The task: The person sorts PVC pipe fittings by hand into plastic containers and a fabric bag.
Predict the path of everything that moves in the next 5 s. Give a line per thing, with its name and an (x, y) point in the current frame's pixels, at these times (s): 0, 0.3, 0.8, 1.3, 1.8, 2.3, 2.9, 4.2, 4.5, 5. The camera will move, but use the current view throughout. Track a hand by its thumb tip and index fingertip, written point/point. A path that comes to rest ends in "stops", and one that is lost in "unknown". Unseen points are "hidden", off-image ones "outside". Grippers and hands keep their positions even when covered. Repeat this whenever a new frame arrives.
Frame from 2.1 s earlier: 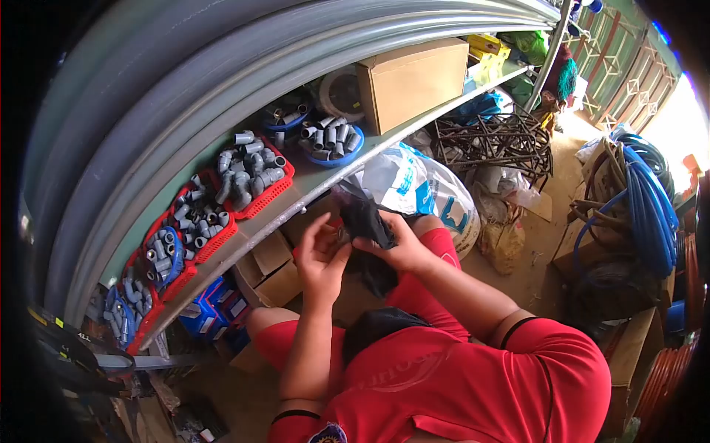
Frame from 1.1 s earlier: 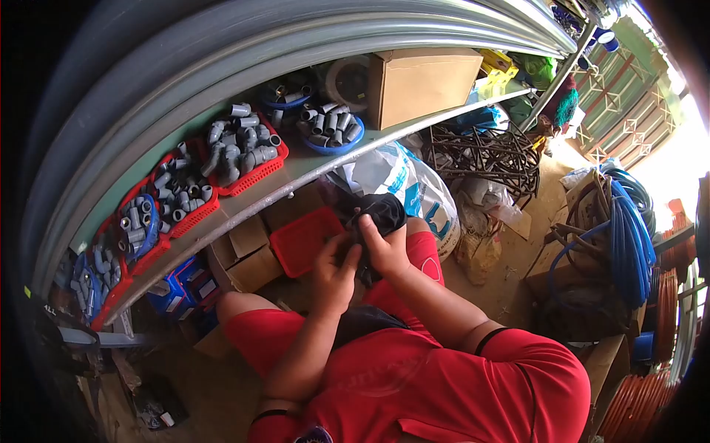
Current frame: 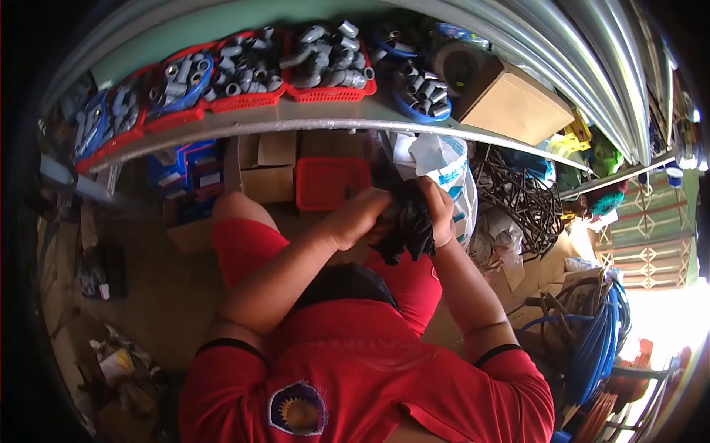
black cloth: (408, 219) (390, 230) (392, 198) (387, 192) (388, 182) (384, 199) (387, 181) (417, 207) (409, 230) (465, 187)
short grey PVC fitting: hidden hidden hidden hidden (182, 64) (169, 73) (357, 161) (381, 194) (402, 198) hidden
left hand: (392, 197)/(397, 217) (379, 224)/(374, 228) (338, 188)/(333, 192) (326, 194)/(319, 193) (341, 154)/(345, 166) (180, 77)/(170, 69) (345, 159)/(348, 151) (389, 204)/(393, 184) (405, 208)/(412, 184) (387, 188)/(387, 171)
right hand: (400, 205)/(411, 191) (379, 217)/(388, 203) (415, 195)/(401, 184) (409, 192)/(398, 185) (410, 187)/(398, 174) (412, 181)/(395, 168) (431, 177)/(401, 156) (400, 198)/(401, 195) (414, 187)/(410, 209) (441, 224)/(430, 190)

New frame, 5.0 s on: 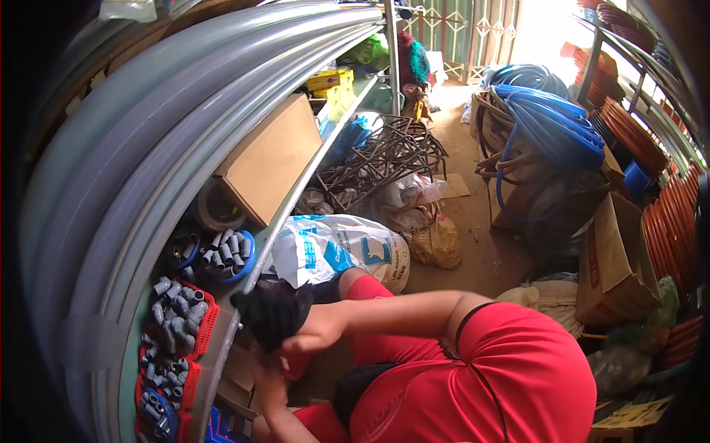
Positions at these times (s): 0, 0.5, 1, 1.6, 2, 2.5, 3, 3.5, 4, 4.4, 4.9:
black cloth: (273, 312) (281, 353) (293, 344) (301, 370) (291, 366) (302, 321) (286, 290) (308, 349) (313, 345) (319, 320) (315, 322)
short grey PVC fitting: hidden hidden hidden hidden hidden hidden (282, 343) (290, 340) (296, 337) (283, 350) (303, 345)
left hand: (271, 350)/(263, 339) (285, 351)/(272, 338) (279, 353)/(285, 341) (278, 359)/(292, 351) (282, 364)/(283, 355) (295, 346)/(289, 346) (280, 353)/(282, 349) (292, 347)/(278, 333) (292, 343)/(292, 339) (281, 349)/(287, 350) (288, 350)/(286, 351)
right hand: (290, 349)/(265, 343) (302, 369)/(262, 358) (300, 328)/(304, 321) (302, 369)/(277, 352) (269, 353)/(264, 335) (289, 323)/(280, 320) (292, 259)/(276, 267) (280, 325)/(280, 326) (288, 326)/(289, 331) (311, 287)/(308, 296) (303, 291)/(307, 299)

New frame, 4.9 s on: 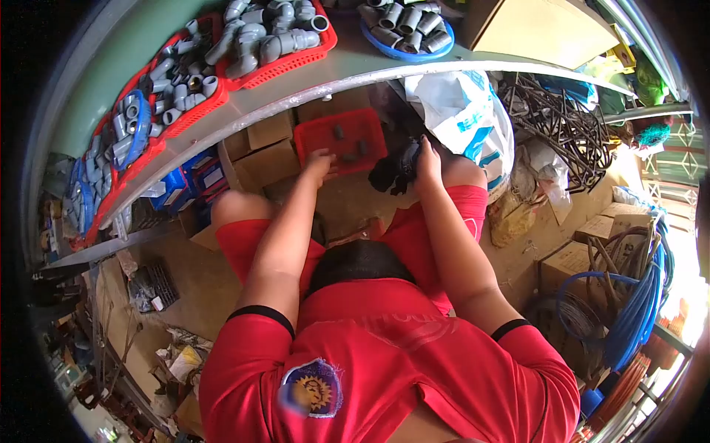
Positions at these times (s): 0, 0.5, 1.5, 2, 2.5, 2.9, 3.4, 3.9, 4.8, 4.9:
black cloth: (396, 168) (400, 154) (381, 244) (382, 274) (412, 283) (390, 257) (429, 209) (487, 160) (399, 217) (415, 217)
short grey PVC fitting: hidden hidden (299, 177) (373, 223) (363, 200) (362, 207) (395, 197) (335, 188) hidden hidden
left hand: (334, 153)/(328, 149) (153, 113)/(154, 106) (257, 184)/(281, 149) (364, 230)/(374, 234) (354, 205)/(363, 198) (351, 215)/(363, 194) (416, 227)/(412, 189) (323, 191)/(343, 171) (384, 229)/(406, 242) (388, 239)/(405, 247)
right hand: (425, 135)/(413, 141) (433, 136)/(417, 131) (352, 276)/(371, 173) (368, 256)/(380, 217) (437, 253)/(394, 194) (366, 259)/(373, 182) (444, 177)/(440, 169) (562, 167)/(538, 127) (410, 216)/(414, 198) (411, 220)/(402, 196)

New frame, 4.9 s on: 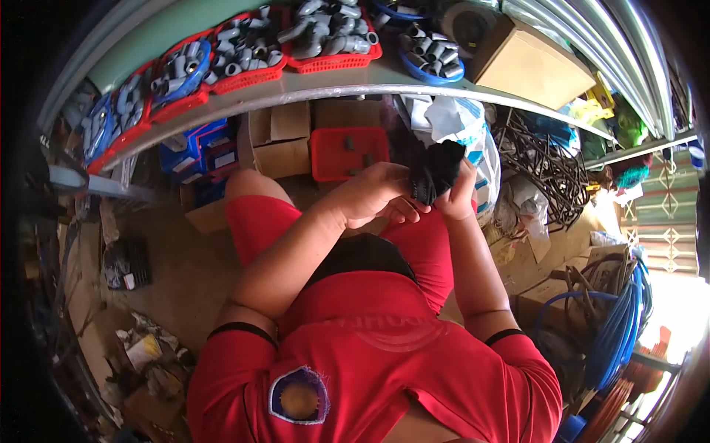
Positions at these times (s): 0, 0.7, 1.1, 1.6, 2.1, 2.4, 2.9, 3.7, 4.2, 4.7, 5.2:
black cloth: (435, 169) (382, 174) (399, 159) (403, 156) (407, 143) (410, 145) (424, 161) (422, 150) (425, 178) (440, 171) (438, 172)
short grey PVC fitting: hidden hidden (350, 147) (355, 149) (370, 138) (370, 138) (370, 138) hidden hidden hidden hidden
left hand: (417, 174)/(426, 191) (380, 173)/(380, 182) (354, 150)/(348, 153) (357, 150)/(350, 148) (271, 62)/(268, 57) (193, 62)/(181, 56) (199, 59)/(185, 58) (283, 104)/(292, 92) (397, 156)/(408, 161) (414, 146)/(423, 139) (421, 153)/(429, 134)
right hand: (431, 171)/(426, 153) (395, 152)/(380, 155) (427, 140)/(412, 134) (428, 148)/(418, 146) (431, 138)/(418, 126) (444, 140)/(422, 125) (404, 163)/(415, 136) (403, 172)/(411, 139) (418, 188)/(426, 161) (427, 192)/(466, 121) (431, 177)/(448, 129)

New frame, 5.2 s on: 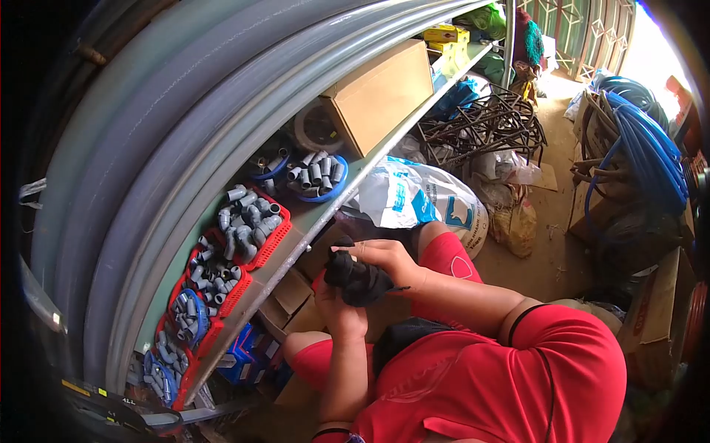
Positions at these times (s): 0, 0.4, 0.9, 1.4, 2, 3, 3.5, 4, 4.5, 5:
black cloth: (358, 278) (357, 272) (355, 278) (357, 279) (363, 291) (370, 270) (383, 239) (376, 274) (397, 242) (390, 248)
short grey PVC fitting: hidden hidden hidden hidden hidden hidden (372, 268) (362, 272) (355, 276) (351, 275)
left hand: (341, 276)/(340, 256) (335, 275)/(341, 260) (328, 275)/(334, 260) (339, 282)/(348, 266) (326, 273)/(341, 256) (368, 279)/(354, 256) (370, 280)/(360, 276) (360, 291)/(355, 282) (355, 286)/(345, 290) (351, 273)/(343, 275)
right hand: (357, 285)/(339, 248) (359, 290)/(338, 238) (351, 286)/(331, 247) (361, 279)/(348, 261) (374, 309)/(331, 267) (361, 248)/(370, 254) (366, 273)/(349, 239) (375, 244)/(365, 254) (380, 250)/(376, 243) (399, 220)/(384, 226)

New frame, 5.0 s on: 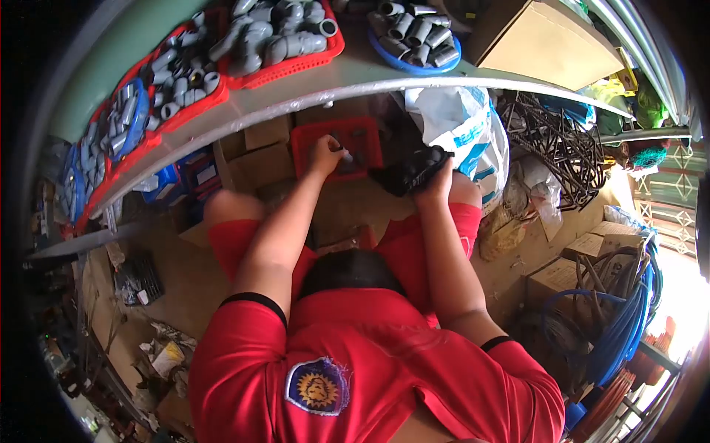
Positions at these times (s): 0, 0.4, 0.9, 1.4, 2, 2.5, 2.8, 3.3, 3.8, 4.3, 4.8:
black cloth: (413, 172) (419, 164) (410, 172) (405, 177) (412, 180) (418, 177) (415, 206) (393, 268) (375, 332) (377, 265) (414, 273)
short grey PVC fitting: (344, 154) (352, 151) (361, 148) (361, 148) (361, 148) (361, 148) (361, 148) hidden hidden hidden hidden
short grey PVC fitting: hidden hidden hidden hidden hidden (114, 138) (157, 164) hidden hidden hidden hidden
left hand: (346, 153)/(336, 147) (343, 124)/(340, 119) (197, 142)/(225, 104) (114, 274)/(116, 191) (97, 156)/(98, 153) (112, 133)/(105, 137) (146, 166)/(145, 146) (376, 245)/(382, 216) (382, 244)/(374, 209) (365, 233)/(358, 192) (388, 280)/(387, 259)
right hand: (447, 156)/(428, 146) (452, 154)/(429, 140) (444, 148)/(415, 135) (451, 156)/(415, 143) (452, 160)/(426, 148) (468, 167)/(434, 148) (465, 187)/(421, 158) (388, 243)/(382, 220) (362, 368)/(325, 296) (386, 279)/(401, 215) (489, 233)/(428, 223)

